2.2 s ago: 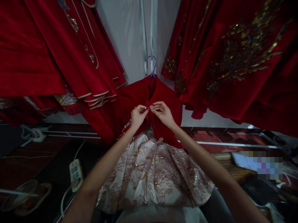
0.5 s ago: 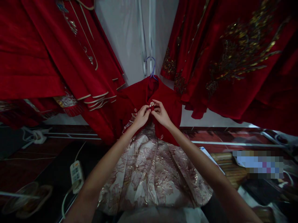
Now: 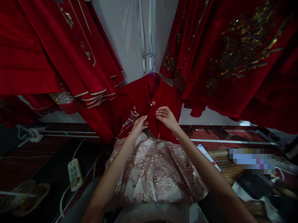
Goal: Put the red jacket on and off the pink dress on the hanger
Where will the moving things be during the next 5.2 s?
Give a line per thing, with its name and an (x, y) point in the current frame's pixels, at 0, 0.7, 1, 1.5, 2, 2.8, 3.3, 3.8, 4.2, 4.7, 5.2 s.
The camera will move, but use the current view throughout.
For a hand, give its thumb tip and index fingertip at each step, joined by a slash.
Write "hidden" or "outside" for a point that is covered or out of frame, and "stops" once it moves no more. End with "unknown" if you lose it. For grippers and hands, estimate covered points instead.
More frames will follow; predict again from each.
left hand: (146, 116)/(150, 117) (142, 118)/(142, 118) (142, 119)/(140, 116) (138, 115)/(135, 111) (138, 112)/(137, 110) (135, 128)/(133, 123) (136, 128)/(135, 119) (134, 126)/(131, 120) (137, 126)/(136, 122) (141, 127)/(142, 123) (142, 128)/(141, 126)
right hand: (156, 116)/(160, 110) (142, 125)/(145, 118) (143, 125)/(145, 120) (141, 112)/(140, 110) (139, 110)/(137, 108) (147, 123)/(149, 119) (148, 131)/(151, 125) (150, 132)/(150, 129) (150, 132)/(151, 129) (144, 128)/(145, 126) (145, 126)/(146, 125)

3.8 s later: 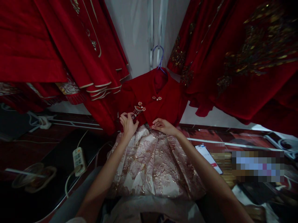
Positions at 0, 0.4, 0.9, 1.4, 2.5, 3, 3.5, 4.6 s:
left hand: (137, 120)/(134, 115) (140, 121)/(139, 117) (144, 123)/(145, 118) (145, 124)/(144, 121) (144, 124)/(143, 121) (146, 125)/(144, 122) (147, 125)/(143, 122) (150, 126)/(147, 125)
right hand: (153, 128)/(153, 125) (152, 127)/(154, 125) (147, 123)/(148, 121) (148, 121)/(149, 120) (149, 121)/(148, 120) (155, 123)/(153, 120) (152, 125)/(150, 121) (151, 124)/(150, 123)

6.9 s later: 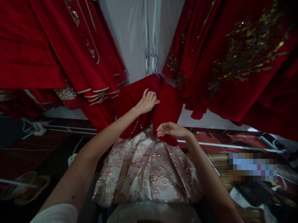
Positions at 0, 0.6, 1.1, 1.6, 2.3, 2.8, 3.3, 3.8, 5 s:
red jacket: (150, 108) (149, 108) (148, 108) (148, 107) (146, 96) (146, 104) (120, 124) stops
pink brocade dress: (148, 167) (148, 167) (148, 167) (148, 167) (148, 167) (148, 167) (147, 147) (148, 153) (148, 156)
left hand: (157, 102)/(156, 100) (153, 102)/(158, 102) (151, 98)/(154, 97) (139, 94)/(140, 83) (119, 91)/(119, 88) (126, 102)/(127, 103) (130, 90)/(131, 87) (124, 105)/(124, 107) (153, 110)/(153, 111)
right hand: (160, 133)/(157, 132) (158, 127)/(157, 125) (161, 95)/(161, 94) unknown

